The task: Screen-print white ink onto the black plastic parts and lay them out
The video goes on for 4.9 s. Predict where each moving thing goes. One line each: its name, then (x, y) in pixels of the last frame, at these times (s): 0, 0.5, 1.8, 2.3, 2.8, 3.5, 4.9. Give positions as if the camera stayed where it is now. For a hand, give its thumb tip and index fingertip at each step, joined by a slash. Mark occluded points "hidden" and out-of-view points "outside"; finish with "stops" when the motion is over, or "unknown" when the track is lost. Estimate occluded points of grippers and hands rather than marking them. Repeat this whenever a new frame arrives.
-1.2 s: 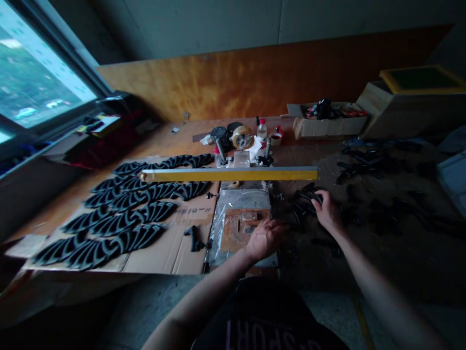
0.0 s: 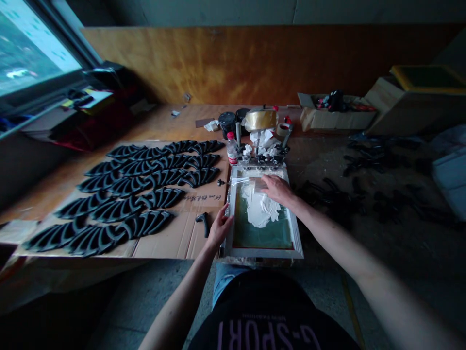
hinged screen-printing frame: (263, 212) (262, 211) (275, 153) (275, 153) (266, 211) (262, 212) (278, 152)
small ink squeegee: (261, 184) (261, 210) (262, 142) (262, 142) (262, 142) (260, 210) (263, 141)
black plastic handle part: hidden hidden (214, 213) (203, 221) stops
black plastic handle part: hidden hidden hidden (269, 207) hidden hidden (182, 232)
left hand: (233, 216)/(228, 206) (234, 216)/(229, 208) (220, 214)/(222, 226) (210, 189)/(211, 197) (224, 203)/(229, 201) (232, 215)/(230, 209) (196, 226)/(198, 236)
right hand: (262, 190)/(260, 183) (269, 214)/(264, 217) (285, 203)/(285, 204) (275, 207)/(270, 205) unknown

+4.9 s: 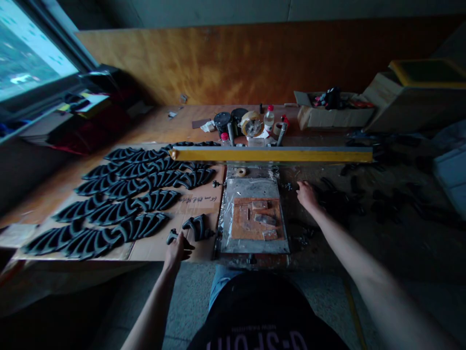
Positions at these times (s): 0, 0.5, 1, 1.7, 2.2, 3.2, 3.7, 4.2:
hinged screen-printing frame: (266, 154) (266, 154) (259, 214) (256, 213) (259, 212) (280, 152) (280, 152) (261, 213)
small ink squeegee: (256, 142) (256, 142) (256, 142) (251, 209) (254, 177) stops
black plastic handle part: hidden (260, 206) hidden hidden hidden (169, 242) (173, 237) (173, 237)
left hand: (190, 229)/(192, 239) (199, 190)/(204, 196) (212, 207)/(222, 206) (224, 219)/(223, 212) (213, 206)/(218, 201) (181, 235)/(188, 242) (198, 194)/(202, 202) (215, 213)/(221, 209)
right hand: (296, 193)/(293, 188) (276, 202)/(269, 197) unknown

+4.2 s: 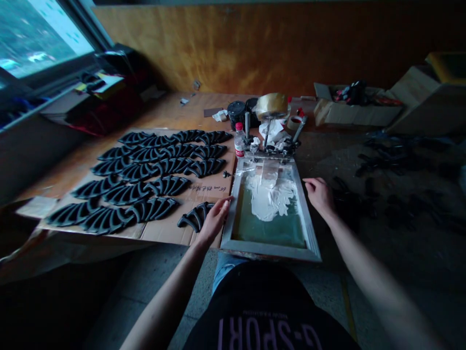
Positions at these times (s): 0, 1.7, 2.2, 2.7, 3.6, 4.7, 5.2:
hinged screen-printing frame: (270, 207) hidden (279, 160) (273, 202) (266, 204) (281, 145) (281, 145)
small ink squeegee: (270, 172) (270, 172) (270, 172) (270, 172) (266, 216) hidden hidden
black plastic handle part: hidden hidden (270, 204) hidden hidden (243, 212) (176, 233)
right hand: (300, 184)/(294, 177) (317, 187)/(315, 185) (276, 203)/(270, 202) (301, 186)/(296, 188) (273, 214)/(266, 217) (252, 213)/(254, 215) (210, 219)/(211, 215)

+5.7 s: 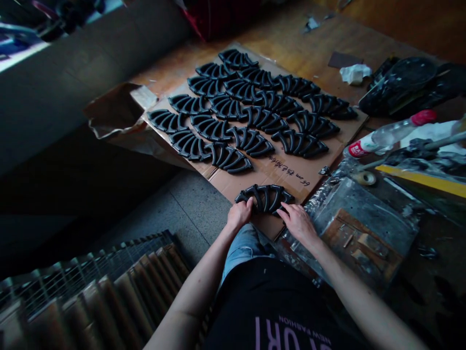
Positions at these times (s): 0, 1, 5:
black plastic handle part: (244, 197) (244, 197) (332, 248)
left hand: (252, 198)/(249, 212) (254, 199)/(248, 211) (324, 262)/(318, 257)

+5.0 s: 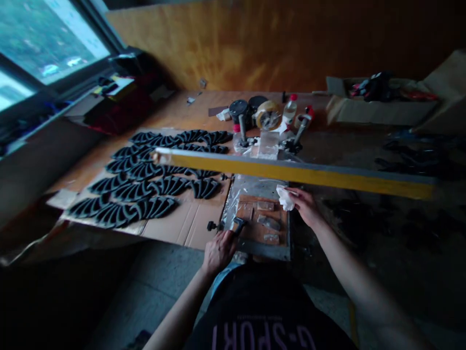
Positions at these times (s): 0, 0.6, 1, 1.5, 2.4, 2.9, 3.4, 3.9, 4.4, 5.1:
hinged screen-printing frame: (284, 172) (284, 172) (284, 172) (284, 172) (284, 172) (284, 172) (284, 172) (284, 172) (284, 172) (275, 169)
black plastic handle part: (238, 227) (232, 239) (235, 241) (235, 237) (239, 234) (252, 226) (270, 228) (318, 231) (318, 256) hidden
black plastic handle part: hidden hidden hidden hidden hidden hidden hidden hidden (337, 207) (258, 215)
white wiping cloth: hidden (231, 223) (242, 229) (244, 230) (280, 198) (273, 213) (301, 202) hidden hidden hidden
left hand: (234, 240)/(233, 240) (234, 245)/(230, 248) (235, 246)/(230, 248) (235, 246)/(230, 248) (235, 247)/(231, 247) (247, 239)/(241, 240) (266, 242)/(260, 241) (312, 241)/(309, 234) (265, 231)/(267, 226) (188, 157)/(209, 171)

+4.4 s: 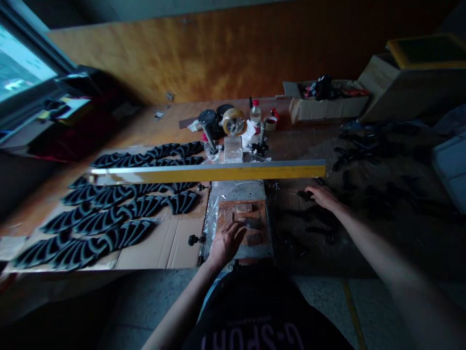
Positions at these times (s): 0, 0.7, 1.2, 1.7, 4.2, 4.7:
hinged screen-printing frame: (218, 171) (244, 166) (240, 217) hidden hidden (241, 216)
small ink squeegee: (233, 150) (233, 150) (235, 186) (239, 220) (235, 186) (241, 219)
black plastic handle part: (307, 195) (238, 217) hidden hidden (175, 242) (175, 242)
left hand: (243, 231)/(246, 226) (144, 173)/(172, 183) (202, 228)/(200, 216) unknown
right hand: (309, 193)/(304, 189) (241, 220)/(236, 217) (244, 190)/(241, 177) (245, 222)/(239, 227) (251, 188)/(250, 175) (244, 224)/(240, 229)

